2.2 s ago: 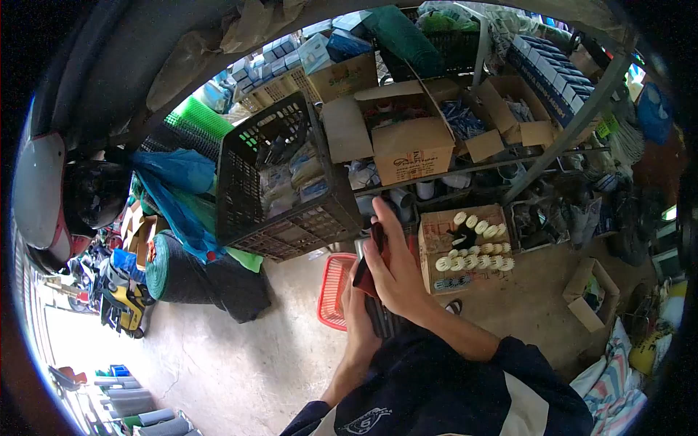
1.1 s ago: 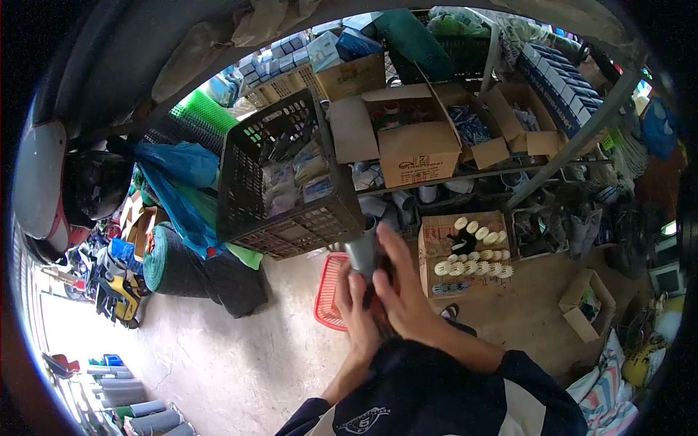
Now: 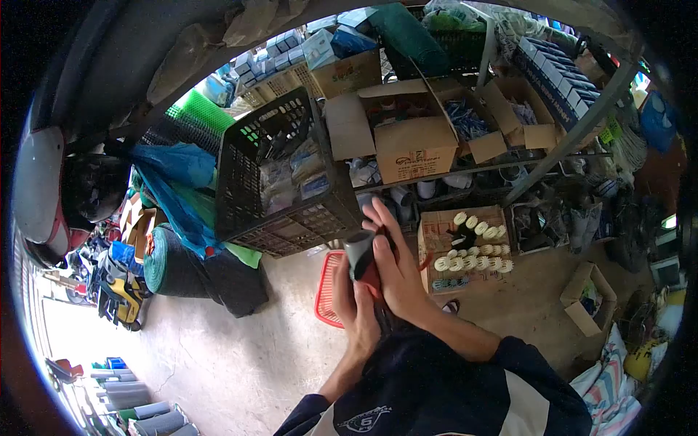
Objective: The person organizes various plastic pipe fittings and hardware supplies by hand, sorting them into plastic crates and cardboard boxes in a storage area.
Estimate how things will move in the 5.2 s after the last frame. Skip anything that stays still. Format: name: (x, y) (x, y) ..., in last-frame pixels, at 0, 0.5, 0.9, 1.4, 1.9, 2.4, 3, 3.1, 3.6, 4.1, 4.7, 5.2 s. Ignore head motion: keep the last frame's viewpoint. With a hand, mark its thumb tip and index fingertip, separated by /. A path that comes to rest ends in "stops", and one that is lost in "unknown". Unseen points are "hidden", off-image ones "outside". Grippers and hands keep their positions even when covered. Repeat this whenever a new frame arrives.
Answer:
red-orange cleaning cloth: (373, 272) (360, 273) (369, 252) (380, 257) (371, 280) (368, 293) (379, 284) (383, 276) (376, 284) (382, 305) (402, 221) (381, 299)
grey plastic foot valve: (363, 270) (346, 251) (369, 275) (382, 290) (361, 257) (353, 258) (366, 270) (363, 267) (355, 259) (352, 259) (371, 286) (360, 330)
left hand: (353, 279)/(349, 254) (320, 261)/(318, 233) (361, 273)/(356, 250) (361, 281)/(366, 251) (333, 268)/(347, 246) (334, 273)/(347, 252) (347, 283)/(365, 253) (343, 272)/(354, 242) (337, 263)/(344, 247) (323, 263)/(351, 244) (402, 321)/(400, 296) (385, 337)/(390, 329)
right hand: (375, 240)/(376, 204) (364, 252)/(368, 218) (379, 211)/(378, 178) (384, 228)/(394, 181) (377, 248)/(388, 203) (371, 257)/(374, 219) (375, 237)/(380, 199) (373, 242)/(379, 205) (370, 252)/(376, 217) (382, 254)/(377, 226) (352, 287)/(349, 231) (399, 318)/(389, 291)

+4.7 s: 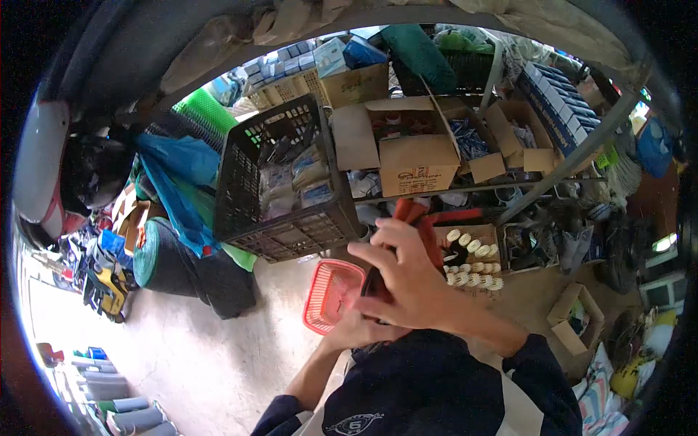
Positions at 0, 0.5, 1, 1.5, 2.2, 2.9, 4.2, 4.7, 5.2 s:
red-orange cleaning cloth: (414, 234) (384, 309) (415, 311) (469, 324) (511, 351) (476, 381) (468, 385) (500, 326) (421, 271)
grey plastic foot valve: (373, 296) (365, 338) (376, 301) (429, 311) (483, 333) (464, 299) (461, 296) stops
left hand: (402, 332)/(400, 307) (386, 346)/(390, 338) (394, 313)/(394, 270) (456, 326)/(457, 287) (508, 326)/(509, 320) (477, 307)/(480, 295) (468, 297)/(475, 286) (466, 321)/(471, 304) (384, 295)/(381, 285)
right hand: (362, 296)/(364, 241) (401, 328)/(393, 302) (404, 284)/(407, 278) (474, 301)/(471, 297) (510, 341)/(504, 342) (480, 373)/(475, 379) (474, 379)/(469, 383) (492, 340)/(494, 336) (450, 266)/(445, 255)

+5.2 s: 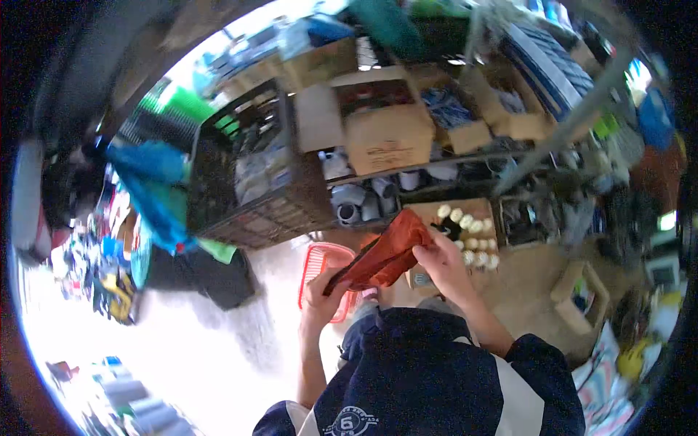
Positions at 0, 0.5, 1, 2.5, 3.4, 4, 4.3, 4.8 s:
red-orange cleaning cloth: (384, 256) (303, 271) (341, 269) (352, 270) (351, 281) (355, 277) (361, 259) (360, 262)
left hand: (346, 283)/(343, 272) (271, 292)/(269, 273) (325, 307)/(322, 289) (303, 266)/(310, 264) (317, 285)/(326, 287) (308, 272)/(315, 270) (316, 274)/(317, 263) (313, 262)/(318, 258)
right hand: (415, 251)/(410, 237) (341, 238)/(347, 231) (361, 245)/(353, 231) (388, 233)/(395, 235) (382, 274)/(382, 239) (402, 270)/(397, 264) (397, 255)/(392, 245) (399, 241)/(398, 233)

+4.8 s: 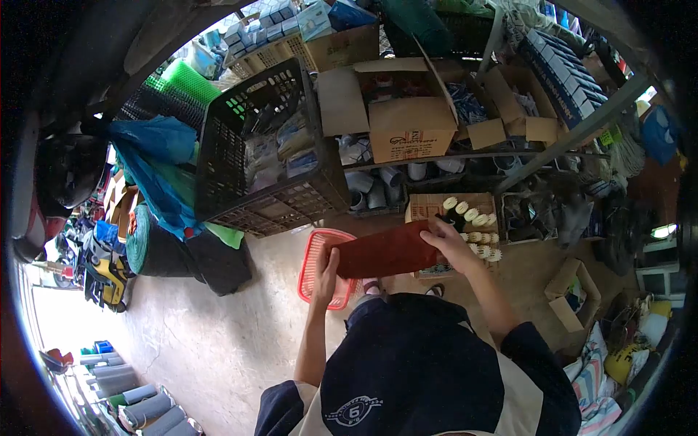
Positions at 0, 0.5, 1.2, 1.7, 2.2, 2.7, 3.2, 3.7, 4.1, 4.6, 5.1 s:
red-orange cleaning cloth: (384, 251) (369, 257) (386, 259) (370, 274) (368, 270) (393, 270) (441, 299) (449, 305) (434, 252) (312, 268) (334, 277)
grey plastic foot valve: hidden hidden hidden hidden hidden hidden hidden (254, 114) (230, 163) (303, 254) (316, 253)
left hand: (334, 250)/(339, 246) (356, 255)/(358, 248) (365, 280)/(366, 266) (353, 271)/(351, 255) (350, 255)/(349, 250) (374, 258)/(372, 226) (269, 114)/(267, 104) (258, 110)/(251, 104) (202, 153)/(208, 134) (280, 251)/(300, 227) (291, 242)/(302, 222)
right hand: (424, 232)/(421, 223) (386, 254)/(384, 234) (400, 249)/(387, 245) (379, 265)/(378, 254) (372, 262)/(372, 260) (425, 244)/(391, 241) (458, 296)/(450, 292) (465, 305)/(460, 300) (472, 244)/(441, 231) (325, 318)/(302, 280) (340, 309)/(328, 265)

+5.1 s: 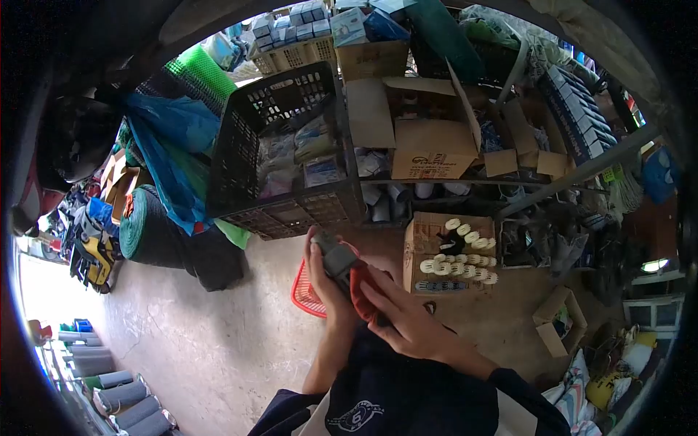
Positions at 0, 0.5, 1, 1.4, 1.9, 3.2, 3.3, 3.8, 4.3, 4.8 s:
red-orange cleaning cloth: (365, 292) (385, 267) (405, 270) (389, 292) (400, 293) (418, 287) (412, 293) (435, 251) (444, 278) (455, 273)
grey plastic foot valve: (341, 265) (369, 274) (380, 270) (367, 263) (357, 263) (383, 266) (382, 266) (417, 275) (411, 266) (414, 284)
left hand: (319, 252)/(329, 232) (354, 270)/(360, 236) (398, 272)/(386, 249) (346, 255)/(371, 237) (319, 243)/(334, 218) (370, 259)/(366, 237) (362, 254)/(369, 233) (406, 280)/(395, 240) (396, 273)/(394, 243) (401, 290)/(390, 256)
right hand: (367, 324)/(361, 280) (379, 275)/(382, 235) (399, 275)/(404, 245) (389, 304)/(387, 266) (393, 316)/(404, 270) (416, 291)/(413, 275) (406, 305)/(413, 271) (431, 254)/(421, 226) (423, 291)/(448, 233) (447, 264)/(459, 216)

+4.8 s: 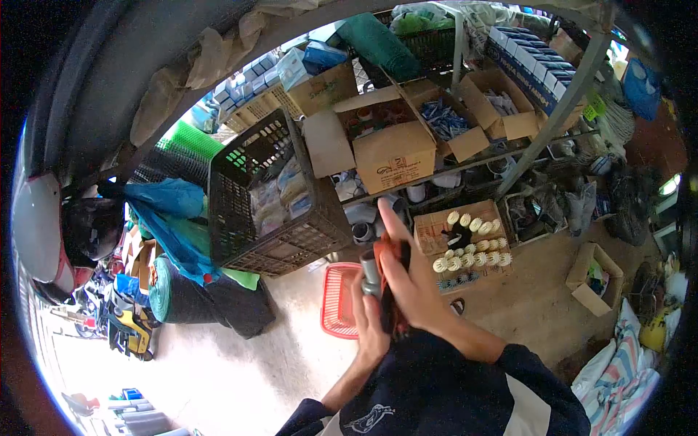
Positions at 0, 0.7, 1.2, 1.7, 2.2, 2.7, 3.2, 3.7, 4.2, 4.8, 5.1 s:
red-orange cleaning cloth: (390, 267) (391, 255) (402, 255) (377, 290) (372, 291) (385, 294) (396, 283) (420, 253) (410, 266) (394, 287) (390, 286)
grey plastic foot valve: (374, 286) (374, 280) (386, 283) (356, 254) (348, 258) (359, 260) (373, 255) (400, 274) (387, 274) (376, 280) (365, 267)
left hand: (357, 293)/(351, 266) (376, 284)/(363, 263) (386, 292)/(369, 261) (333, 261)/(343, 241) (327, 262)/(346, 242) (334, 259)/(346, 244) (349, 258)/(368, 243) (396, 278)/(387, 253) (367, 275)/(380, 272) (368, 283)/(372, 266) (355, 277)/(358, 257)
right hand: (377, 261)/(383, 215) (380, 253)/(390, 209) (394, 248)/(391, 208) (370, 292)/(378, 246) (371, 304)/(366, 253) (382, 298)/(387, 247) (389, 293)/(399, 244) (412, 246)/(405, 214) (401, 258)/(406, 218) (382, 270)/(386, 230) (384, 290)/(396, 258)

